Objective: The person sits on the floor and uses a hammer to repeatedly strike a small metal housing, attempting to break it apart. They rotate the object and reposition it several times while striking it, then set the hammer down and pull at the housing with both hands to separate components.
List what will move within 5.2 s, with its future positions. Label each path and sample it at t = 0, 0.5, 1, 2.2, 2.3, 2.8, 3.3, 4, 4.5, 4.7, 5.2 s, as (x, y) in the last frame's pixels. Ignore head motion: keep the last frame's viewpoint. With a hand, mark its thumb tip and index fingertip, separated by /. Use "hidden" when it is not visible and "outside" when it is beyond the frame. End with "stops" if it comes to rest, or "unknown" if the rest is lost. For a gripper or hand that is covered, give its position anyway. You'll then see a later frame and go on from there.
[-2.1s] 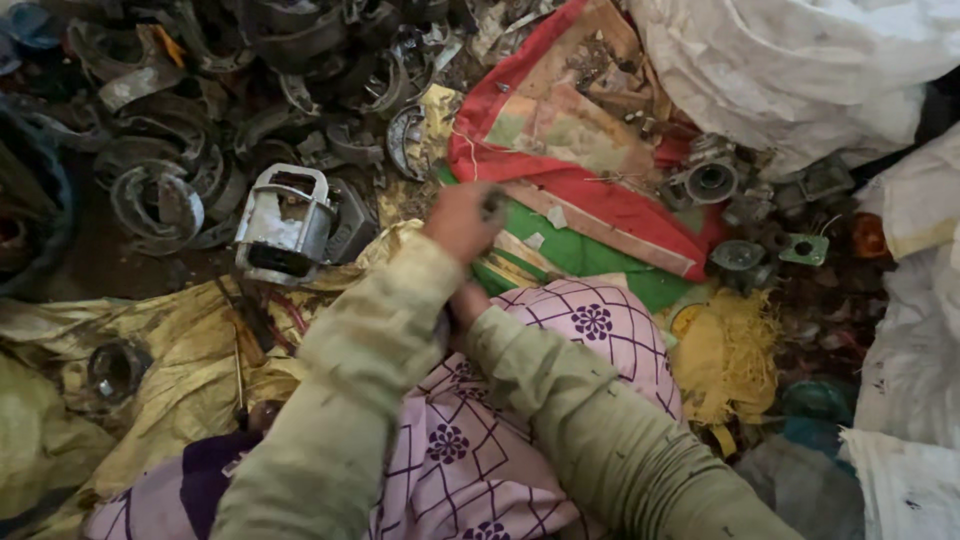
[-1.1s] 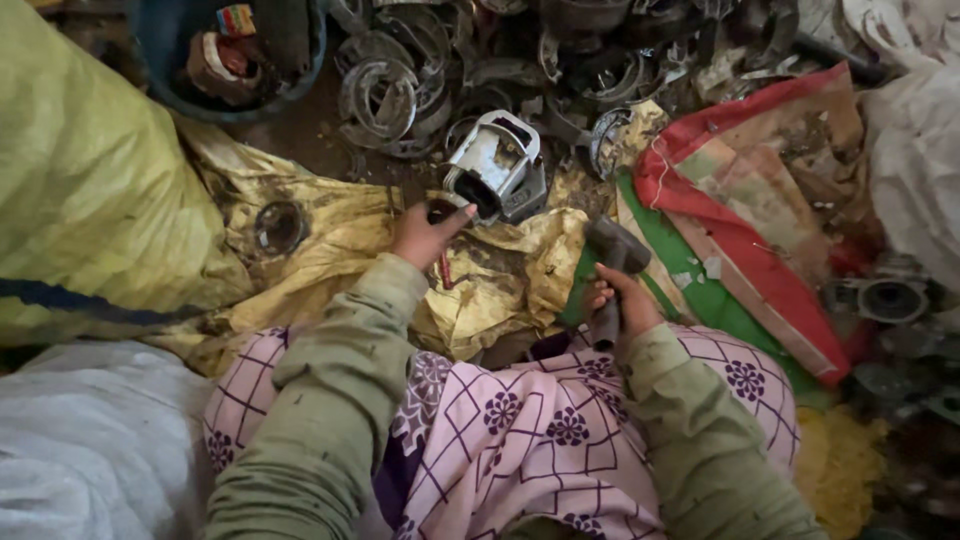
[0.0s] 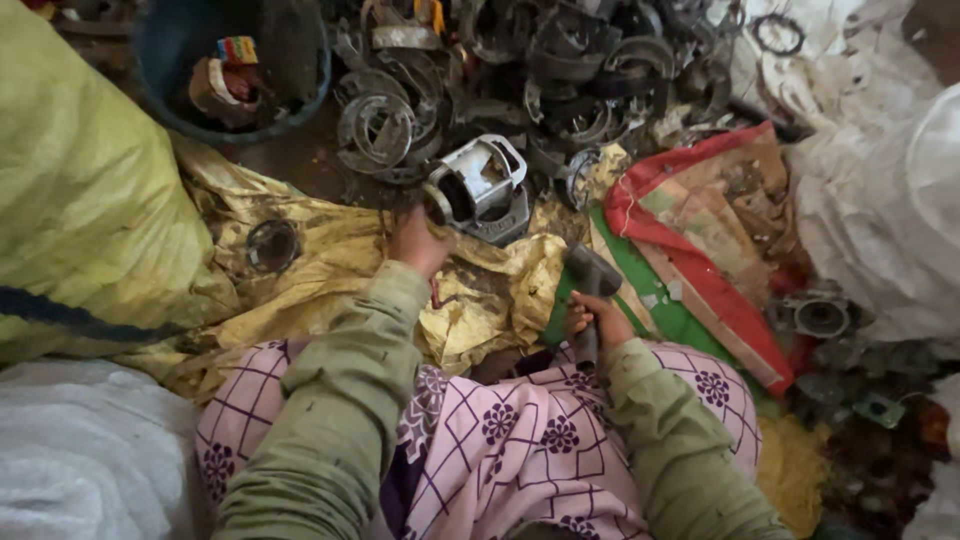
silver metal housing: (474, 181) (484, 194) (485, 198) (484, 207) (487, 205) (484, 199) (487, 199) (487, 199) (494, 202) (496, 202) (503, 201)
hammer: (588, 299) (583, 307) (583, 305) (505, 194) (518, 188) (576, 317) (544, 319) stops
left hand: (459, 236)/(430, 210) (481, 245)/(463, 237) (451, 246)/(447, 240) (452, 221)/(450, 225) (450, 219)/(448, 225) (439, 248)/(438, 247) (422, 232)/(419, 237) (431, 157)/(449, 169) (433, 151)/(458, 168) (439, 152)/(461, 167) (446, 157)/(465, 170)
right hand: (578, 291)/(579, 299) (584, 278)/(589, 296) (583, 281)/(581, 295) (548, 225)/(563, 197) (549, 242)/(565, 218) (561, 316)/(557, 326) (556, 213)/(551, 194) (574, 151)/(578, 174) (526, 169)/(527, 158) stops

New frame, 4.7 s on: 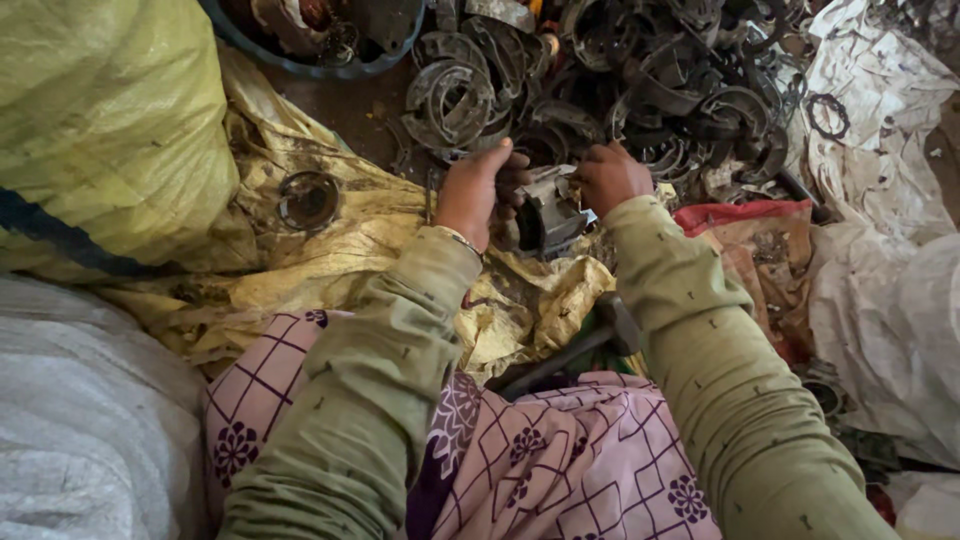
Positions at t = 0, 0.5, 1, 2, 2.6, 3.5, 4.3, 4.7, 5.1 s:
silver metal housing: (547, 212) (551, 211) (553, 209) (551, 210) (544, 201) (544, 201) (540, 200) (514, 203) (515, 203)
dark gray metal fragment: hidden hidden hidden (516, 200) (563, 244) hidden hidden hidden hidden
small gray metal fragment: hidden hidden (593, 156) (594, 159) (621, 293) hidden hidden hidden hidden
left hand: (503, 143)/(520, 165) (507, 150)/(521, 168) (502, 152)/(516, 167) (515, 161)/(536, 179) (579, 250)/(581, 228) (489, 203)/(478, 212) (502, 228)/(479, 179) (478, 242)/(457, 163) (481, 241)/(463, 167)
right hand: (573, 180)/(573, 169) (569, 180)/(574, 166) (601, 164)/(603, 157) (614, 166)/(597, 157) (645, 270)/(629, 260) (697, 306)/(680, 304) (547, 308)/(541, 306) (574, 323)/(591, 314) (561, 324)/(555, 330)

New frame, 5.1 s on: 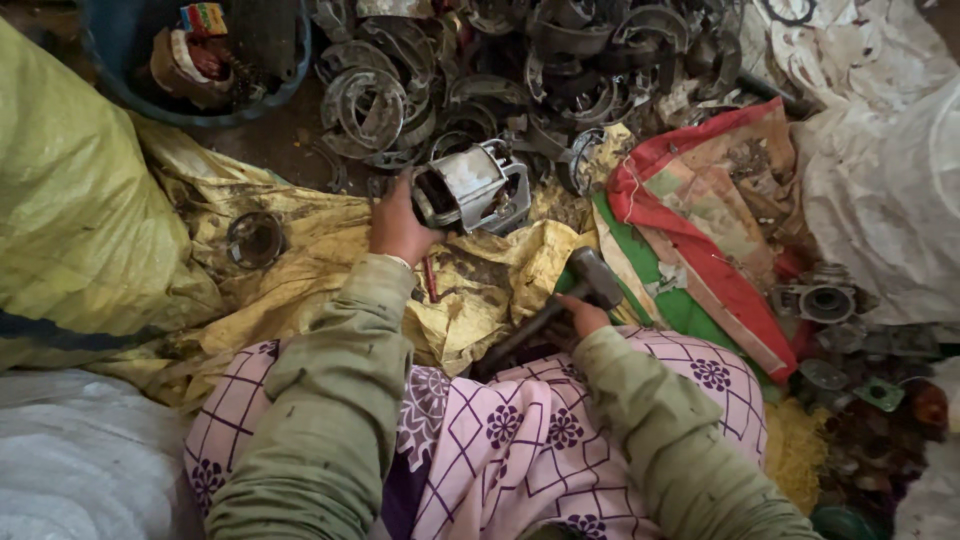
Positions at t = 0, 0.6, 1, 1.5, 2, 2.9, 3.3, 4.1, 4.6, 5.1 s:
silver metal housing: (461, 187) (474, 187) (480, 183) (480, 184) (484, 185) (481, 179) (485, 183) (496, 181) (503, 192) (470, 195)
hammer: (562, 301) (588, 286) (619, 266) (581, 146) (568, 253) (518, 191) (579, 304) (610, 259) outside (583, 233)
left hand: (451, 232)/(414, 165) (465, 233)/(431, 188) (471, 230)/(429, 188) (471, 229)/(447, 198) (464, 227)/(443, 202) (474, 229)/(452, 205) (477, 226)/(453, 184) (458, 198)/(454, 163) (498, 195)/(433, 157) (468, 185)/(416, 173)
right hand: (559, 292)/(556, 299) (592, 270)/(591, 275) (617, 294)/(621, 264) (581, 186)/(597, 176) (572, 289)/(579, 287) (537, 198)/(552, 227) (579, 259)/(582, 291) (590, 289)/(604, 291) outside (566, 283)/(576, 279)

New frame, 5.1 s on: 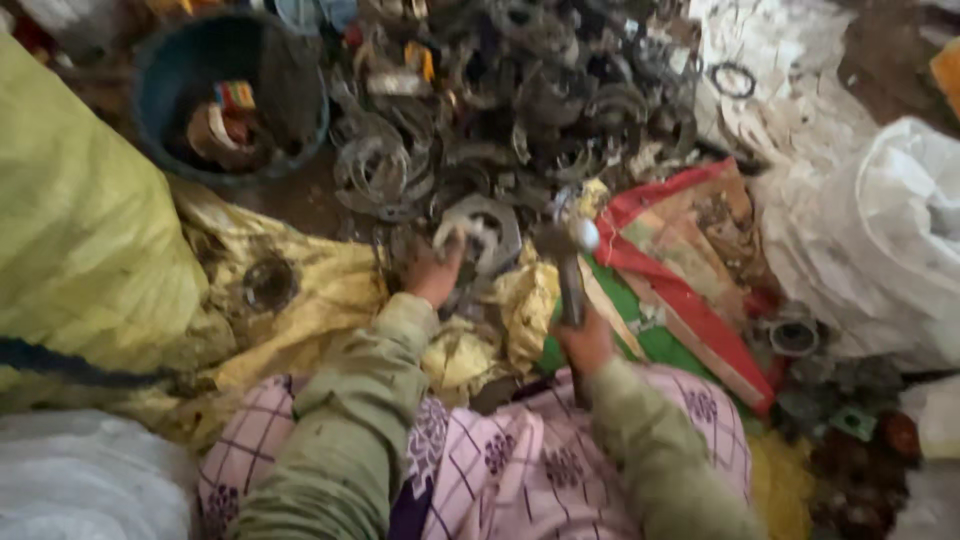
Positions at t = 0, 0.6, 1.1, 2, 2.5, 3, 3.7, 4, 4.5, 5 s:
silver metal housing: (465, 243) (462, 253) (469, 246) (471, 235) (478, 234) (484, 233) (482, 236) (481, 240) (486, 239) (471, 269)
hammer: (569, 273) (600, 324) (593, 330) (590, 333) (595, 330) (614, 310) (565, 160) (533, 243) (829, 235) (536, 240)
left hand: (462, 235)/(413, 226) (475, 306)/(416, 236) (476, 294)/(439, 220) (432, 220)/(401, 227) (448, 239)/(432, 256) (420, 199)/(418, 227) (399, 195)/(418, 215) (410, 203)/(422, 215) (410, 208)/(424, 220) (394, 208)/(415, 207)
right hand: (555, 325)/(565, 321) (583, 311)/(594, 323) (574, 314)/(587, 327) (571, 315)/(584, 327) (575, 314)/(584, 322) (599, 324)/(599, 327) (544, 224)/(564, 222) (540, 279)/(554, 300) (866, 245)/(772, 241) (541, 276)/(548, 304)

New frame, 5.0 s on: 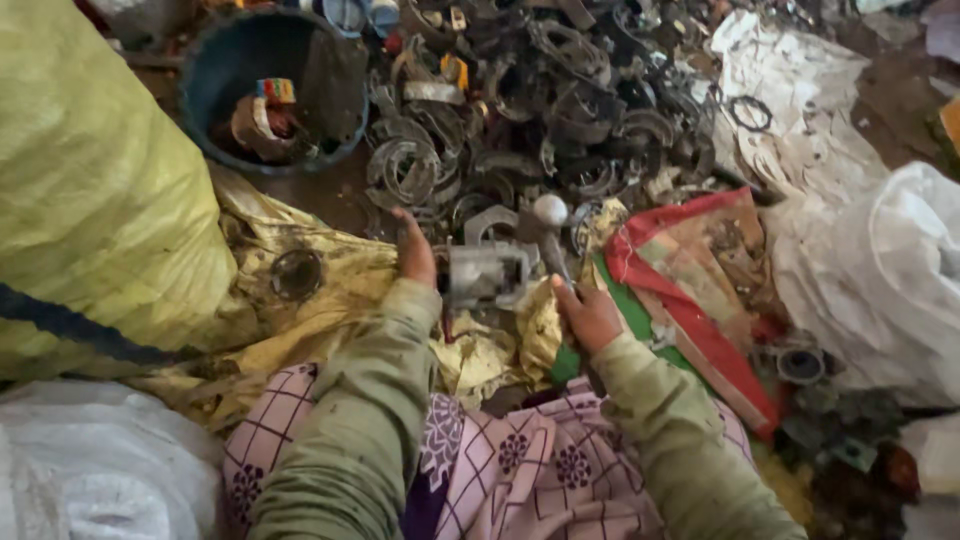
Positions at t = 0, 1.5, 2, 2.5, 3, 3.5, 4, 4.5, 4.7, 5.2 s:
silver metal housing: (486, 276) (489, 331) (509, 345) (509, 340) (501, 220) (498, 243) (493, 243) (490, 246) (491, 245) (499, 255)
hammer: (552, 252) (602, 303) (585, 329) (584, 329) (579, 333) (579, 332) stops
left hand: (416, 211)/(434, 211) (481, 326)/(466, 270) (488, 391)/(477, 323) (503, 368)/(475, 335) (494, 262)/(465, 213) (505, 280)/(450, 219) (485, 289)/(444, 220) (478, 296)/(456, 278) (482, 288)/(468, 280) (449, 286)/(450, 232)
right hand: (555, 288)/(559, 316) (591, 324)/(587, 346) (575, 319)/(584, 336) (574, 320)/(583, 339) (569, 325)/(576, 342) (570, 323)/(576, 339) (574, 319)/(583, 338) stops

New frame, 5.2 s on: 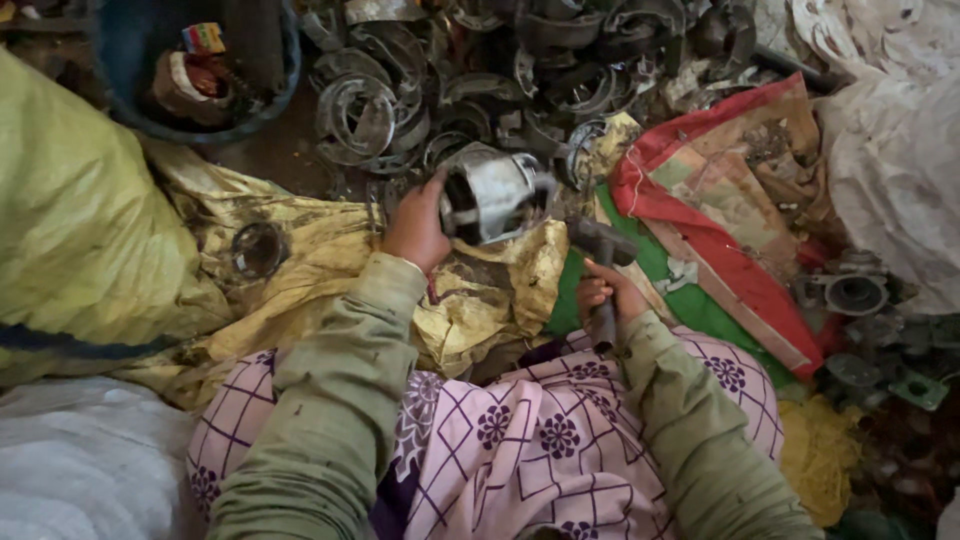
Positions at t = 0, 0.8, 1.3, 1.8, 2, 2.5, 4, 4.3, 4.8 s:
silver metal housing: (492, 197) (498, 198) (509, 193) (506, 189) (507, 190) (500, 195) (496, 189) (494, 194) (477, 182)
hammer: (602, 272) (593, 249) (906, 206) (599, 241) (873, 216) (571, 206) outside outside (593, 277)
left hand: (445, 236)/(437, 176) (460, 235)/(437, 204) (473, 229)/(449, 193) (463, 223)/(447, 190) (460, 225)/(447, 195) (454, 216)/(444, 189) (453, 227)/(436, 192) (449, 229)/(430, 183) (448, 230)/(416, 182)
right hand: (593, 261)/(603, 277) (570, 288)/(585, 289) (684, 230)/(716, 228) (577, 288)/(595, 288) (801, 280)/(757, 269) (570, 231)/(578, 265) (903, 327)/(779, 296) (832, 261)/(762, 235) (589, 263)/(588, 296)

